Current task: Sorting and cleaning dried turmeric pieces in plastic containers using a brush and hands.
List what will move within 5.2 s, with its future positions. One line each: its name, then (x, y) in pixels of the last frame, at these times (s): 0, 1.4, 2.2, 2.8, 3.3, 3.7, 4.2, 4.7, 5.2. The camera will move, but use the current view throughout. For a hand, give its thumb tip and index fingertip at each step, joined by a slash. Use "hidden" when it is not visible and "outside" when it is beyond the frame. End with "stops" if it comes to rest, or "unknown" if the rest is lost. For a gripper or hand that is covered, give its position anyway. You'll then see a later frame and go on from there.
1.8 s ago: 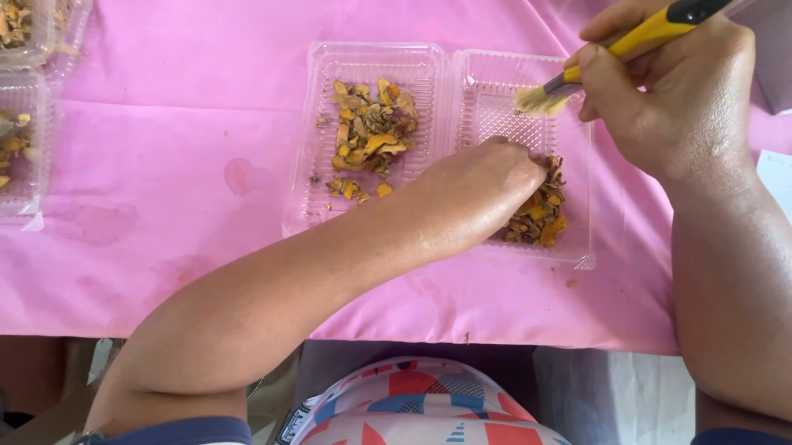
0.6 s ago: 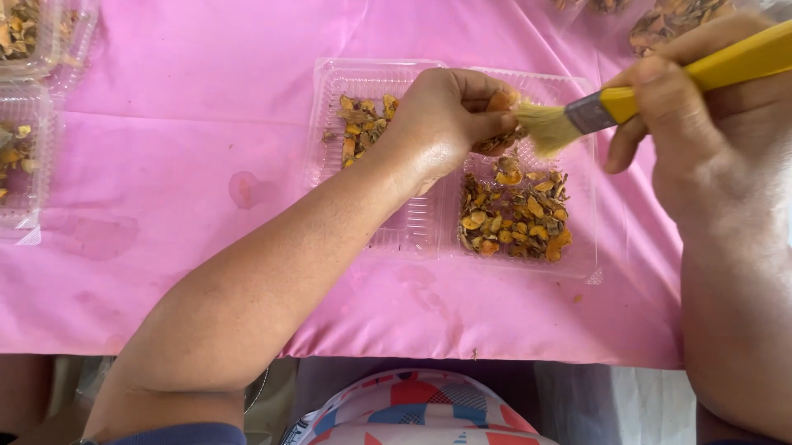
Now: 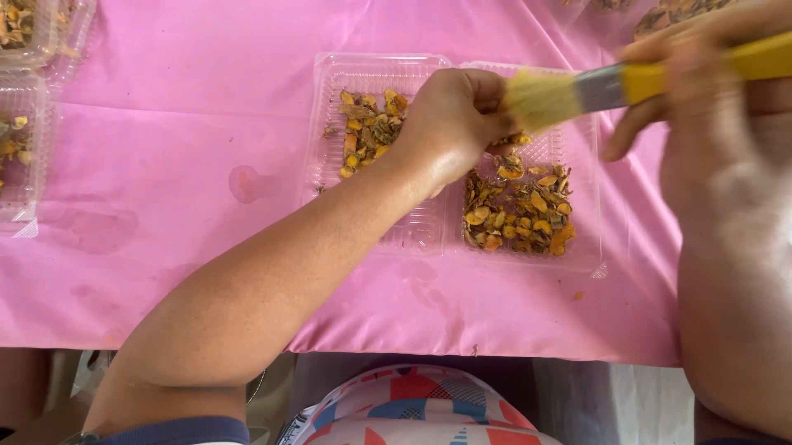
yellow-handled paintbrush: (681, 73) (676, 114) (712, 56) (726, 32) (711, 33) (696, 35) (693, 32) (691, 27) (731, 30)
bunch of dried turmeric slices: (510, 135) (494, 79) (506, 94) (512, 111) (467, 114) (433, 116) (400, 119) (400, 119) hidden
left hand: (519, 125)/(531, 111) (499, 73)/(496, 56) (518, 96)/(517, 85) (525, 127)/(541, 102) (359, 118)/(388, 124) (416, 131)/(433, 137) (486, 202)/(495, 210) (474, 196)/(483, 208) (531, 94)/(529, 68)
right hand: (691, 46)/(690, 42) (636, 82)/(637, 104) (722, 7)/(722, 27) outside/(694, 23) (728, 3)/(666, 22) outside/(654, 2) outside/(658, 20) outside/(646, 28) outside/(725, 16)

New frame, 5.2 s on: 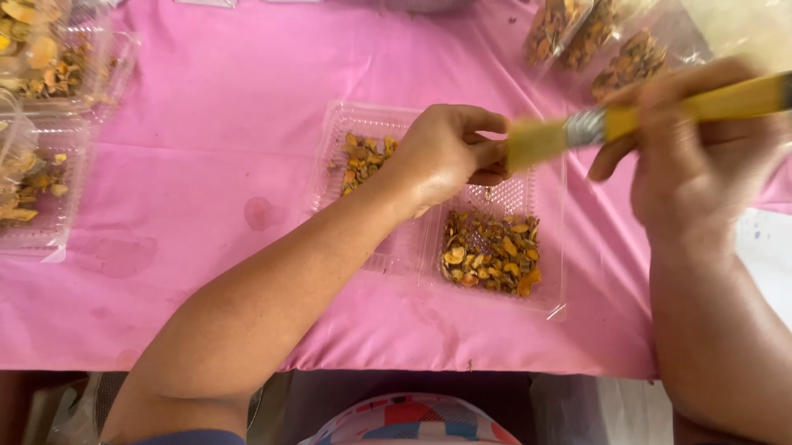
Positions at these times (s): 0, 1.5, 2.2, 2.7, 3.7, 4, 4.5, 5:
yellow-handled paintbrush: (656, 115) (639, 107) (630, 112) (636, 109) (678, 103) (680, 103) (649, 121) (662, 110)
bunch of dried turmeric slices: hidden hidden hidden hidden (508, 146) (508, 144) (495, 137) (498, 131)
left hand: (507, 150)/(507, 126) (451, 247)/(452, 260) (484, 268)/(494, 275) (469, 230)/(480, 242) (506, 149)/(511, 138) (504, 144)/(510, 134) (494, 144)/(495, 126) (496, 140)/(498, 122)
right hand: (651, 78)/(652, 103) (638, 73)/(606, 79) (637, 74)/(602, 129) (642, 73)/(603, 97) (691, 77)/(685, 82) (700, 72)/(684, 80) (629, 95)/(624, 115) (671, 82)/(658, 86)

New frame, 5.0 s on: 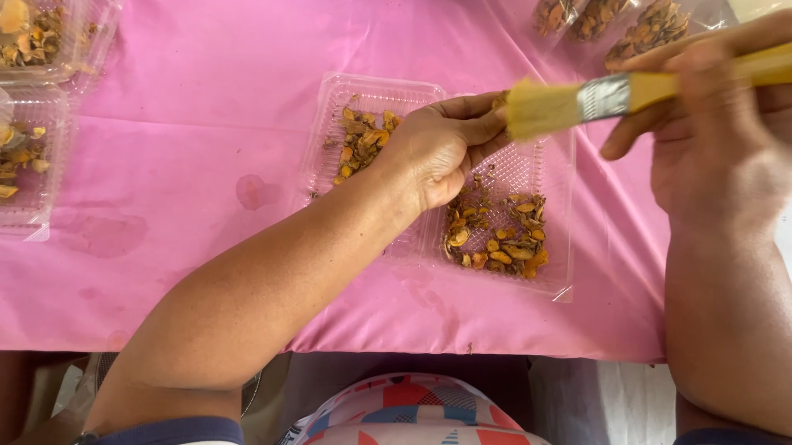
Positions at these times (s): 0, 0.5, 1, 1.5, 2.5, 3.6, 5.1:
yellow-handled paintbrush: (687, 82) (684, 80) (670, 66) (657, 74) (603, 96) (593, 98) (626, 92)
left hand: (502, 117)/(504, 99) (500, 107)/(502, 86) (436, 156)/(458, 146) (358, 149)/(376, 144) (462, 234)/(472, 223) (497, 247)/(512, 258) (507, 182)/(517, 180)
right hand: (699, 49)/(683, 55) (690, 46)/(689, 56) (672, 35)/(639, 47) (661, 33)/(625, 64) (565, 87)/(568, 109) (560, 88)/(554, 108) (588, 79)/(594, 96)

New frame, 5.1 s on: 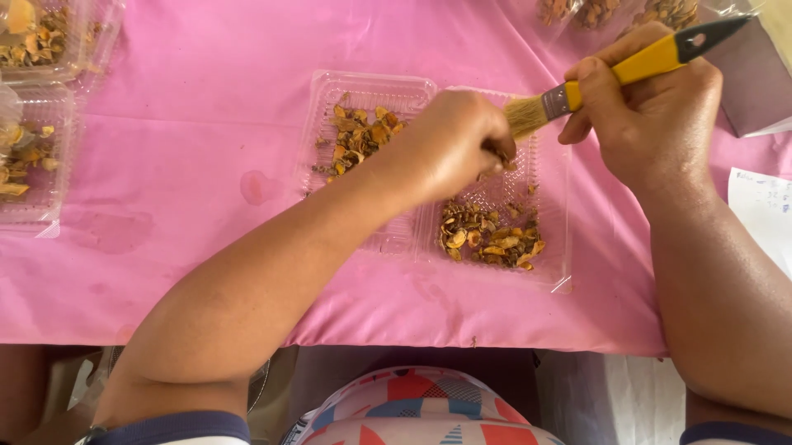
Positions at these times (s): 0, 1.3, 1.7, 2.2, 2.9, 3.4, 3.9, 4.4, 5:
yellow-handled paintbrush: (625, 73) (692, 73) (661, 78) (701, 45) (633, 71) (617, 78) (604, 82) (591, 83) (592, 87)
bunch of dried turmeric slices: (504, 158) (500, 98) (499, 103) (502, 93) (401, 134) hidden hidden hidden hidden
left hand: (504, 169)/(515, 167) (499, 96)/(503, 85) (497, 103)/(504, 90) (500, 94)/(504, 81) (391, 145)/(409, 136) (386, 99)/(400, 107) (434, 127)/(441, 136) (485, 218)/(490, 229) (522, 199)/(523, 206)
right hand: (586, 60)/(592, 78) (718, 37)/(693, 51) (650, 46)/(659, 47) (736, 10)/(688, 27) (622, 32)/(596, 67) (592, 46)/(579, 81) (579, 68)/(564, 95) (567, 70)/(554, 90) (569, 70)/(557, 92)

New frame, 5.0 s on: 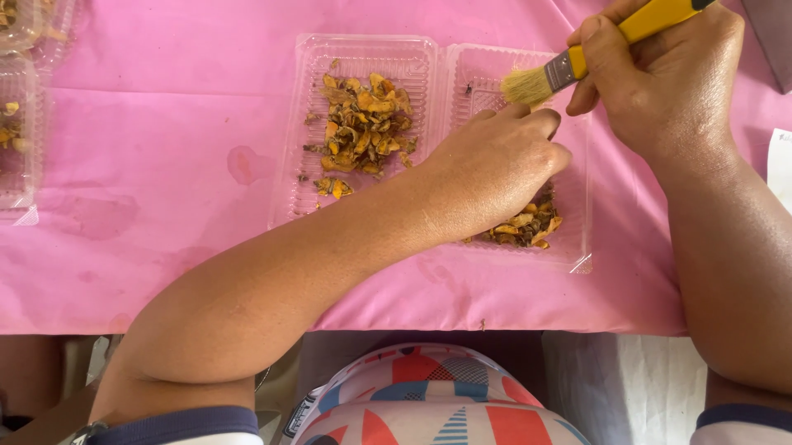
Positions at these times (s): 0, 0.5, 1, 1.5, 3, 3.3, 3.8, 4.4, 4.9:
left hand: (531, 172)/(532, 180) (524, 187)/(528, 189) (503, 229)/(507, 237) (584, 251)/(552, 249) (564, 266)/(559, 274) (505, 230)/(505, 237) (480, 218)/(496, 234) (468, 216)/(473, 228) (456, 210)/(465, 227)
right hand: (589, 20)/(574, 47) (585, 25)/(574, 49) (585, 19)/(574, 47) (584, 22)/(576, 48) (581, 29)/(582, 50) stops

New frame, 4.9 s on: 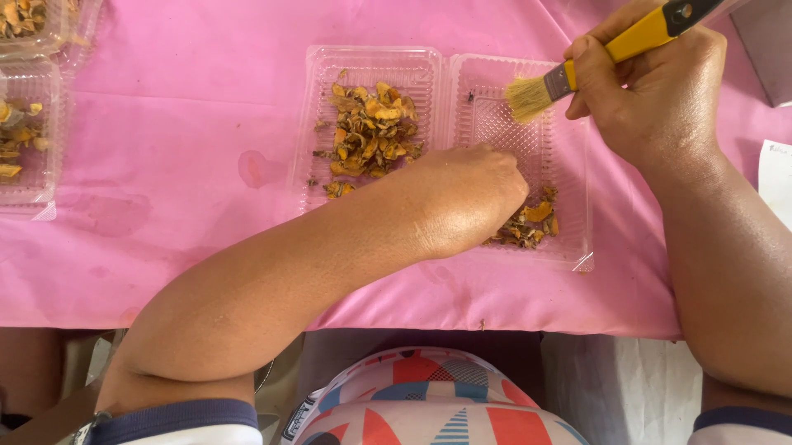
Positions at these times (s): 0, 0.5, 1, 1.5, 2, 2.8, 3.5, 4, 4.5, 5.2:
yellow-handled paintbrush: (616, 51) (616, 49) (614, 50) (615, 50) (664, 27) (728, 19) (724, 52) (738, 33) (732, 35) (731, 56)
bunch of dried turmeric slices: hidden hidden hidden hidden (512, 152) (503, 86) (510, 75) (519, 78) (518, 92) (513, 52)
left hand: (458, 209)/(466, 226) (458, 227)/(476, 234) (457, 225)/(469, 242) (466, 230)/(484, 241) (513, 167)/(499, 151) (513, 84)/(516, 73) (510, 73)/(514, 58) (518, 75)/(521, 65) (520, 93)/(526, 76) (505, 56)/(512, 41)
right hand: (579, 37)/(578, 60) (582, 39)/(579, 68) (576, 38)/(577, 72) (578, 38)/(577, 72) (622, 4)/(620, 23) outside (728, 4)/(714, 31) outside/(731, 8) outside outside/(728, 39)

